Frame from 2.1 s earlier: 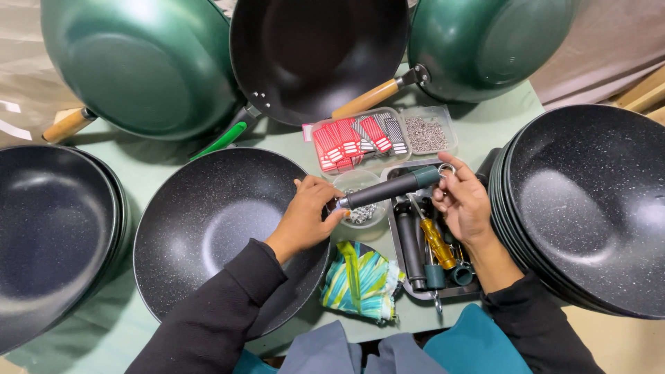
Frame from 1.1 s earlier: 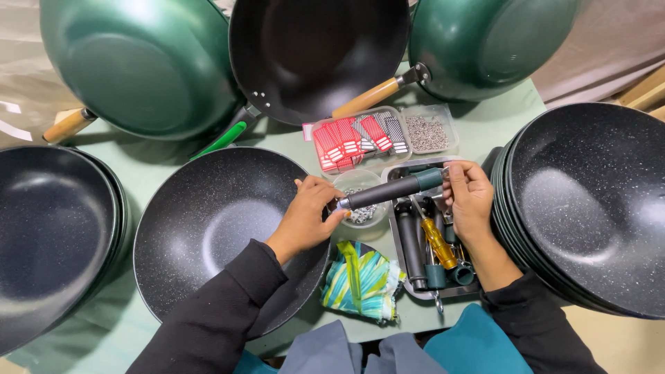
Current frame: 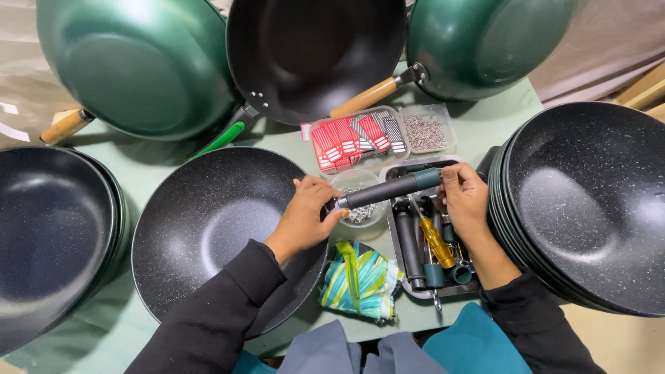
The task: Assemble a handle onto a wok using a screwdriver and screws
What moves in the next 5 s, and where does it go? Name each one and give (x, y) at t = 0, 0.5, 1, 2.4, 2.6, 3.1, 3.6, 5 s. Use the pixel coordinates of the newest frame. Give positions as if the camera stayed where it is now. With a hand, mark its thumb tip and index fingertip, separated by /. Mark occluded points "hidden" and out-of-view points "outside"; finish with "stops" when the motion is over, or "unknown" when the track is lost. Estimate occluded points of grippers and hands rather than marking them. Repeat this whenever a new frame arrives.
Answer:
right hand: (447, 167)/(441, 176) (442, 162)/(442, 183) (458, 160)/(444, 177) (452, 164)/(442, 176) (427, 185)/(437, 153) (447, 171)/(446, 149) (442, 179)/(444, 160) (445, 177)/(443, 158)

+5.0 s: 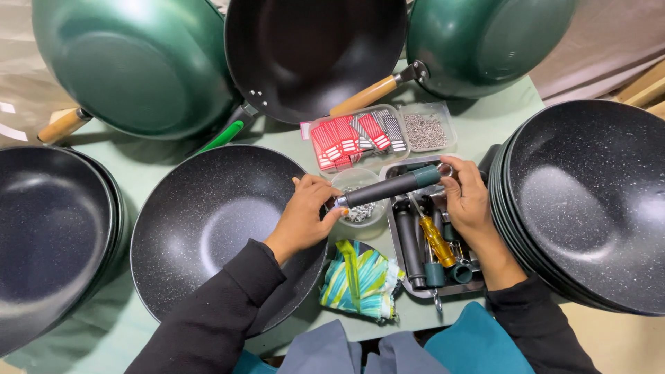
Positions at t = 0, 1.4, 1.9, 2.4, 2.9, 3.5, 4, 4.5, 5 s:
left hand: (346, 211)/(339, 197) (346, 214)/(339, 199) (347, 215)/(344, 195) (346, 214)/(343, 197) (349, 215)/(343, 199) (349, 176)/(348, 168) (408, 110)/(410, 109) (416, 123)/(414, 122) (409, 127)/(411, 124)
right hand: (447, 174)/(445, 156) (445, 168)/(441, 155) (432, 174)/(428, 161) (435, 176)/(436, 158) (434, 182)/(437, 166) (439, 130)/(444, 122) (420, 109)/(420, 109) (423, 114)/(420, 118) (421, 115)/(419, 120)

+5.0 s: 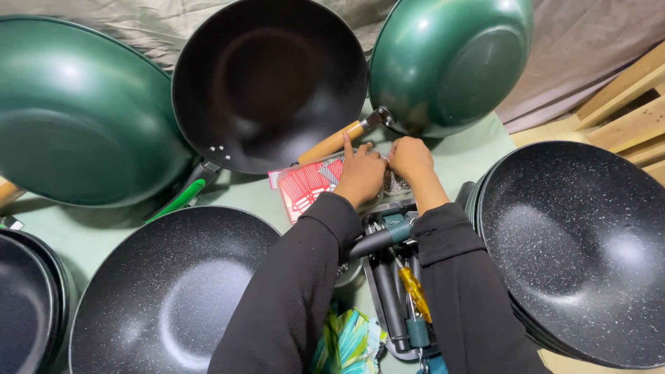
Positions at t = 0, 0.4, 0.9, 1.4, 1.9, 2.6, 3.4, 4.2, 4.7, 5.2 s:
black speckled wok: (187, 309) (187, 309) (187, 309) (187, 309) (187, 309) (187, 309) (187, 309) (187, 309) (187, 309) (219, 301)
red striped tag: hidden hidden hidden hidden hidden hidden hidden (302, 180) (353, 172) (393, 206)
small metal ball chain: hidden (387, 150) (373, 142) (365, 149) (355, 144) hidden hidden hidden hidden hidden
left hand: (381, 170)/(383, 166) (384, 154)/(389, 150) (370, 146)/(368, 137) (359, 153)/(361, 145) (346, 155)/(348, 149) (331, 183)/(330, 180) (295, 193)/(292, 177) (295, 180)/(291, 175) (361, 211)/(351, 204) (380, 241)/(376, 221)
right hand: (392, 156)/(391, 161) (394, 141)/(392, 145) (381, 137)/(378, 135) (371, 140)/(368, 141) (362, 132)/(358, 128) (323, 151)/(317, 147) (302, 190)/(310, 179) (304, 174)/(307, 176) (361, 159)/(361, 157) (399, 197)/(400, 194)

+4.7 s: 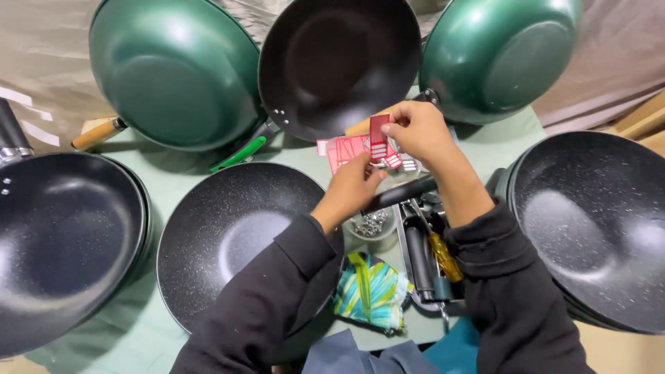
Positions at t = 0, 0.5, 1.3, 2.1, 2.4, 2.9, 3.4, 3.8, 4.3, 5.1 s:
black speckled wok: (249, 249) (249, 237) (246, 214) (254, 235) stops
grey wok handle with green end cap: (395, 195) (408, 199) (408, 213) (415, 233) stops
red striped tag: (379, 137) (415, 174) (430, 200) (427, 192) (422, 198) (422, 193) (429, 199) (426, 200) (425, 198) (442, 217)
small metal ball chain: hidden hidden hidden hidden (439, 191) (441, 195) (440, 197) (440, 195) (439, 200) (452, 212)
left hand: (384, 173)/(374, 168) (398, 206)/(397, 188) (405, 221)/(399, 192) (434, 199)/(429, 200) (423, 200)/(418, 202) (424, 199)/(435, 180) (444, 205)/(447, 185) (441, 202)/(447, 185) (440, 203)/(445, 188) (452, 224)/(452, 209)
right hand: (389, 126)/(389, 123) (422, 165)/(423, 163) (437, 192)/(436, 190) (444, 188)/(442, 177) (450, 188)/(444, 181) (450, 203)/(448, 186) (445, 205)/(446, 194) (445, 203)/(445, 193) (443, 206)/(442, 198) (455, 210)/(455, 210)

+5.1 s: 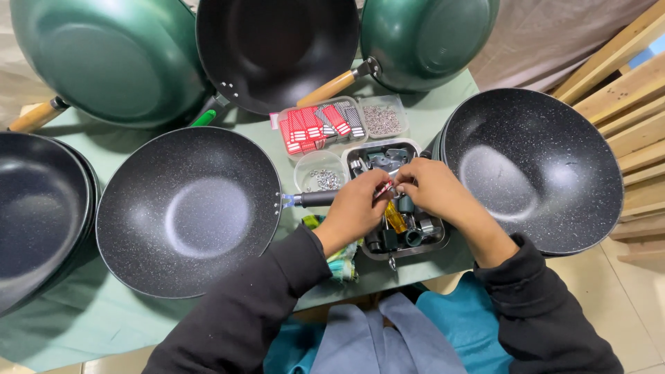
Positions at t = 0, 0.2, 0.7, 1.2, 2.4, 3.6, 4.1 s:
red striped tag: (382, 190) (390, 201) (385, 213) (384, 210) (394, 173) stops
left hand: (391, 196)/(392, 182) (394, 205)/(397, 197) (395, 212)/(393, 206) (396, 202)/(399, 209) (396, 184)/(397, 170) (393, 184)/(399, 174) (392, 180)/(393, 176)
right hand: (398, 185)/(398, 185) (401, 185)/(399, 188) (399, 190)/(401, 189) (400, 185)/(400, 182) (404, 181)/(402, 172) (407, 192)/(389, 173) (402, 189)/(394, 176)

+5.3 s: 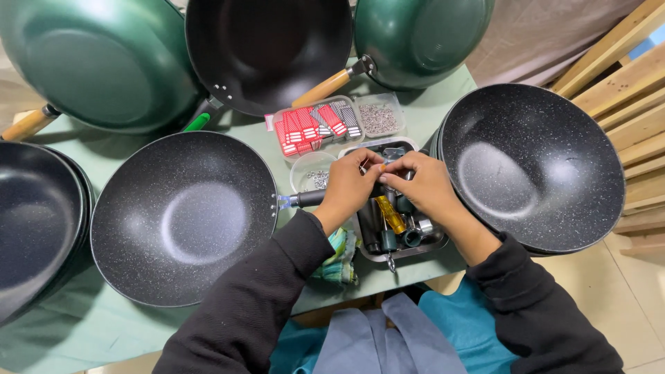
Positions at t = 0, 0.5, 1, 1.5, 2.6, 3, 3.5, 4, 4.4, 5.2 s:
red striped tag: (363, 168) (358, 164) (357, 156) (362, 157) (365, 156) (360, 153) (359, 159) (366, 160) (356, 160) (351, 165)
left hand: (379, 166)/(381, 162) (366, 161)/(377, 152) (366, 164)/(367, 161) (366, 157)/(367, 154) (361, 151)/(362, 147) (352, 158)/(364, 136) (371, 161)/(368, 144) (371, 152)/(374, 160) (354, 150)/(363, 146) (359, 159)/(360, 155)

